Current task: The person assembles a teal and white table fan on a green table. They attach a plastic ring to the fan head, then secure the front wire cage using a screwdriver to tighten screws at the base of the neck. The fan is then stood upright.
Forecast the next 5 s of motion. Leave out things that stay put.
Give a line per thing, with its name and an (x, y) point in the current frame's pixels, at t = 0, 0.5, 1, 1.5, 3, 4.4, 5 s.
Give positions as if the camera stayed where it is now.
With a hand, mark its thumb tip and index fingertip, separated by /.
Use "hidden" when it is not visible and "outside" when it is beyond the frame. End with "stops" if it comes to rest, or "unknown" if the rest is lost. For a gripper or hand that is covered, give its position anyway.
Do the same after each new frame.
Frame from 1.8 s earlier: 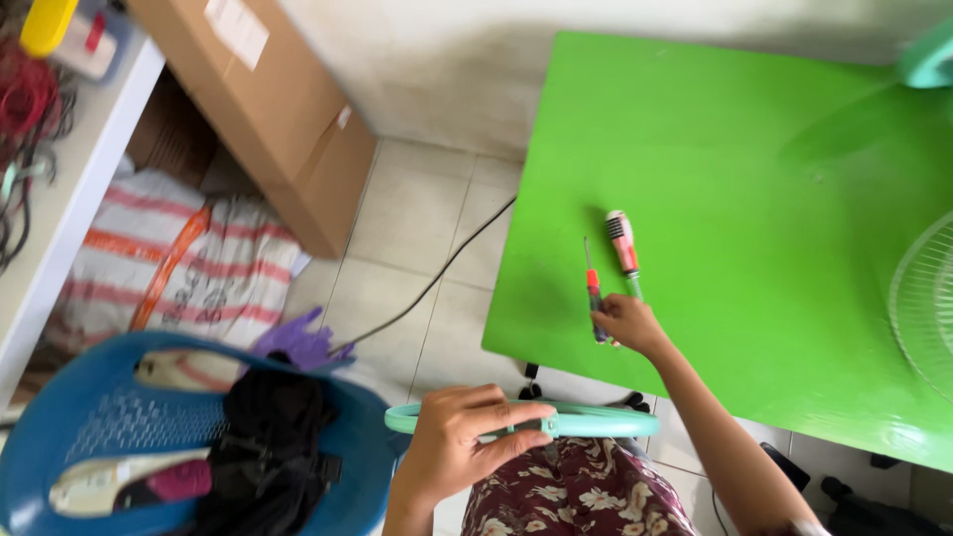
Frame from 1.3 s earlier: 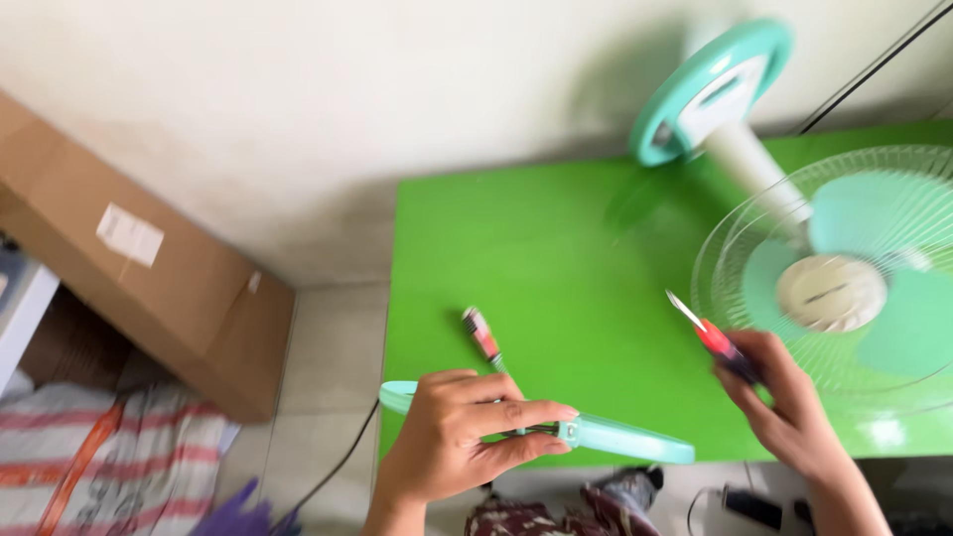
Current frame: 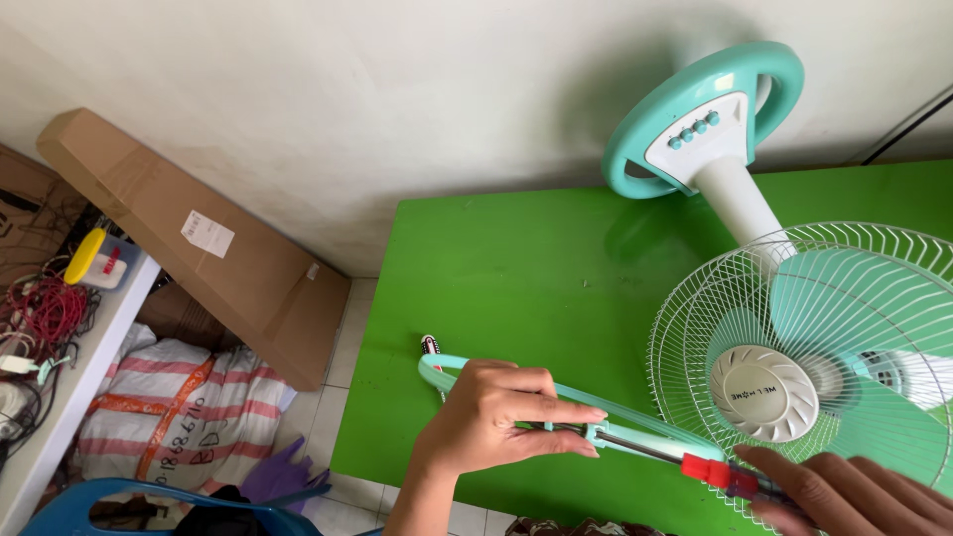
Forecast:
teal plastic ring: (581, 417) (583, 420) (593, 432) (573, 440) (580, 471) (600, 474) (607, 479)
screwdriver with dark and orange-red handle: (712, 472) (709, 450) (713, 445) (720, 446) (648, 417) stops
left hand: (588, 453)/(595, 417) (591, 447)/(595, 416) (602, 453)/(610, 427) (625, 459)/(620, 435) (604, 492)/(593, 450) (590, 472)/(575, 446) (556, 462)/(540, 422)
right hand: (756, 493)/(755, 433) (750, 484)/(759, 440) (746, 471)/(752, 429) (746, 475)/(748, 436) (616, 475)/(600, 458) (625, 475)/(643, 460) (618, 465)/(602, 451)

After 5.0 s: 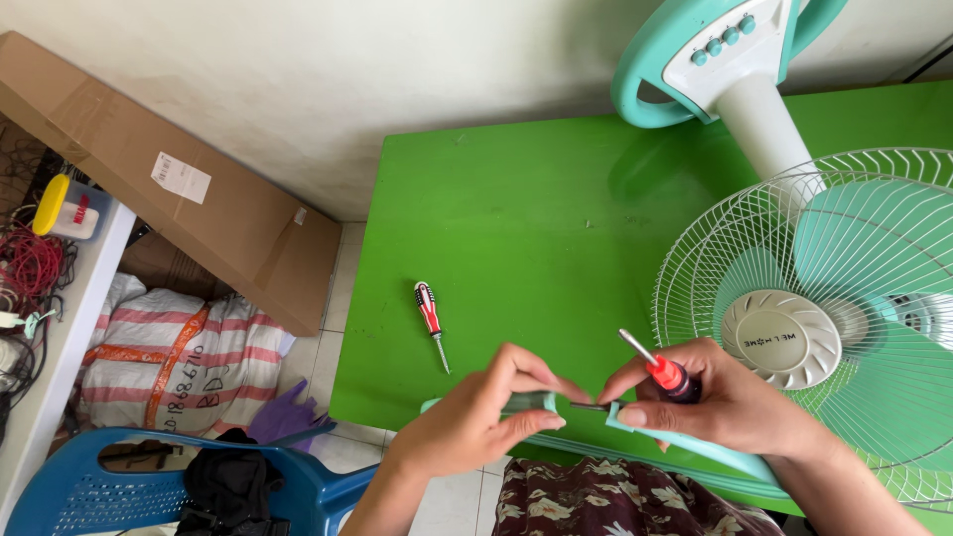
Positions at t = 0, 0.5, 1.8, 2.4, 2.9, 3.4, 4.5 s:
teal plastic ring: (614, 439) (606, 441) stops
screwdriver with dark and orange-red handle: (664, 372) (643, 375) (630, 385) (661, 379) (688, 434) (695, 452) (705, 456)
left hand: (559, 423)/(542, 382) (541, 433)/(544, 404) (571, 432)/(572, 413) (567, 428)/(566, 414) (556, 417)/(556, 406) (565, 431)/(567, 412) (574, 438)/(579, 413)
right hand: (626, 424)/(609, 408) (608, 420)/(596, 413) (602, 437)/(606, 417) (672, 426)/(667, 365) (732, 460)/(720, 407) (730, 481)/(740, 436) (730, 482)/(760, 455)

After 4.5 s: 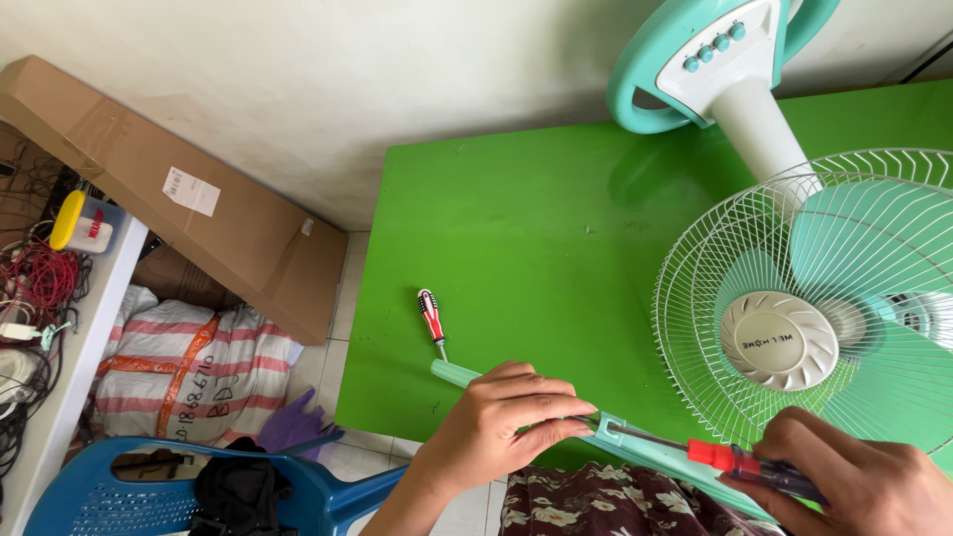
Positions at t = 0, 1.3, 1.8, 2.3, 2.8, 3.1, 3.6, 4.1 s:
teal plastic ring: (608, 438) (563, 375) (531, 386) (529, 376) (529, 382) (524, 379) (527, 388) (567, 463)
screwdriver with dark and orange-red handle: (713, 456) (734, 377) (774, 372) (784, 394) (791, 411) (813, 395) (768, 413) (745, 513)
left hand: (581, 435)/(586, 410) (593, 391)/(589, 363) (636, 421)/(625, 392) (659, 432)/(641, 408) (674, 438)/(651, 420) (672, 438)/(650, 415) (619, 434)/(606, 413) (608, 500)/(601, 466)
right hand: (739, 481)/(769, 454) (755, 387)/(756, 346) (781, 392)/(775, 348) (803, 405)/(795, 372) (821, 430)/(821, 393) (856, 388)/(828, 362) (800, 434)/(806, 380) (761, 534)/(778, 466)

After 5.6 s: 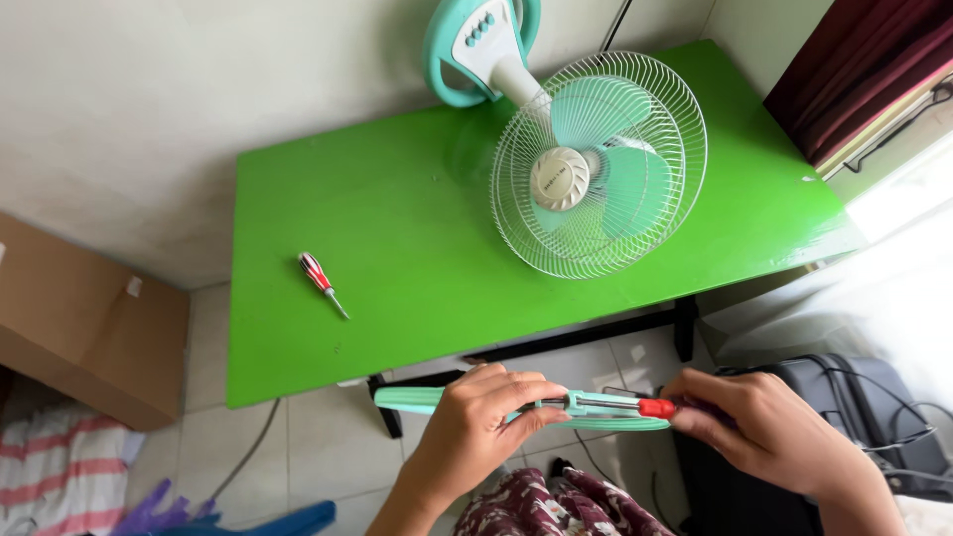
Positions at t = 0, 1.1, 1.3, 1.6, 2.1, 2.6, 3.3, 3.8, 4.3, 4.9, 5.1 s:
teal plastic ring: (536, 408) (435, 277) (433, 265) (421, 258) (420, 268) (532, 237) (570, 197) (571, 207) (574, 220) (593, 189) (588, 187)
screwdriver with dark and orange-red handle: (655, 408) (499, 273) (487, 270) (472, 256) (420, 214) stops
front wire fan cage with white hub: (578, 174) (578, 174) (578, 174) (578, 174) (578, 174) (578, 174) (550, 207) (547, 231) (554, 229) (567, 213) (564, 210)
left hand: (561, 421)/(556, 391) (383, 286)/(387, 277) (377, 274)/(384, 268) (363, 259)/(373, 261) (354, 223)/(362, 222) (478, 162)/(485, 156) (474, 150)/(474, 144) (477, 164)/(477, 160) (474, 174)/(472, 174) (485, 148)/(489, 148) (483, 142)/(490, 144)
right hand: (667, 423)/(668, 399) (498, 290)/(506, 280) (488, 287)/(495, 278) (475, 275)/(484, 259) (508, 229)/(488, 249) (653, 241)/(648, 228) (661, 196)/(670, 185) (664, 205)/(680, 198) (671, 234)/(683, 234) (686, 216)/(691, 219) (679, 213)/(686, 218)

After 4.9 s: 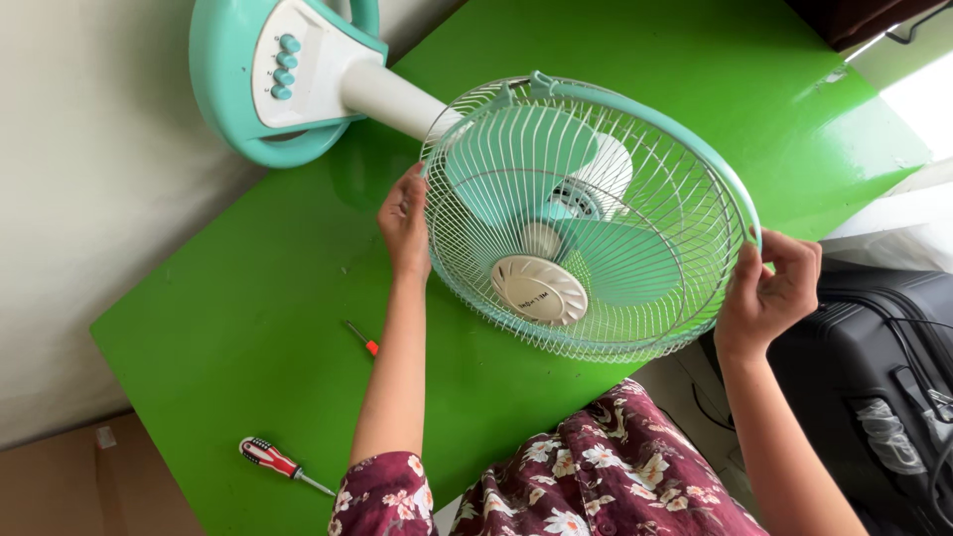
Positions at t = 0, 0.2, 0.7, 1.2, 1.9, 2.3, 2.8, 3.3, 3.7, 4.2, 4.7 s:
teal plastic ring: (591, 213) (584, 217) (571, 217) (558, 220) (550, 232) (560, 239) (574, 231) (584, 219) (592, 193) (605, 201) (600, 209)
front wire fan cage with white hub: (563, 250) (564, 254) (568, 247) (558, 250) (548, 263) (539, 267) (544, 263) (558, 248) (563, 226) (575, 232) (569, 238)
left hand: (416, 182)/(421, 168) (409, 181)/(420, 168) (396, 175)/(412, 171) (383, 162)/(403, 171) (378, 151)/(403, 164) (364, 151)/(410, 170) (441, 292)/(451, 278) (444, 277)/(458, 266) (448, 256)/(460, 249) (447, 246)/(466, 238) (448, 238)/(474, 234)
right hand: (745, 240)/(753, 239) (735, 239)/(745, 240) (726, 234)/(733, 237) (716, 244)/(724, 238) (712, 251)/(721, 248) (717, 253)/(728, 252) (725, 241)/(732, 242) (744, 216)/(745, 219) (764, 177)/(761, 190) (750, 136)/(765, 136) (687, 96)/(703, 96)

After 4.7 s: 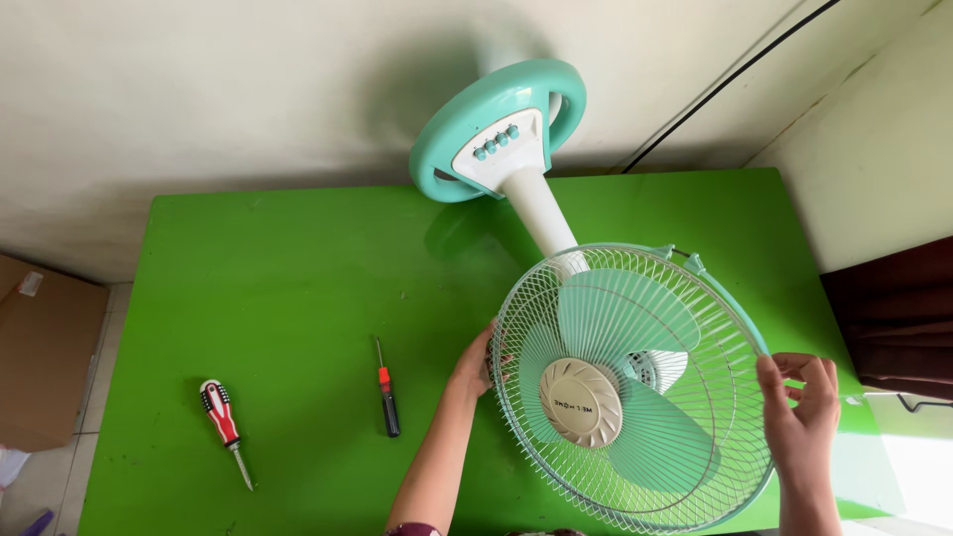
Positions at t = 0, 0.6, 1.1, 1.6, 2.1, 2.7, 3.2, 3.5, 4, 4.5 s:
teal plastic ring: (634, 387) (629, 385) (621, 385) (600, 361) (600, 335) (615, 327) (606, 354) (606, 386) (639, 381) (632, 378)
front wire fan cage with white hub: (610, 395) (604, 394) (596, 393) (571, 368) (570, 344) (584, 333) (580, 374) (587, 398) (614, 392) (605, 388)
left hand: (492, 321)/(511, 331) (487, 315)/(499, 317) (477, 316)/(492, 319) (472, 355)/(481, 355) (481, 367)/(472, 363) (494, 386)/(492, 368) (574, 442)/(575, 408) (628, 365)/(619, 323) (657, 307)/(630, 272) (658, 293)/(629, 258)
right hand: (760, 358)/(768, 366) (753, 360)/(764, 364) (749, 396)/(761, 381) (707, 489)/(720, 474) (674, 490)/(690, 479) (675, 466)/(696, 460) (703, 455)/(714, 445) (709, 399)/(716, 394) (707, 348)/(720, 354) (712, 321)/(726, 323)

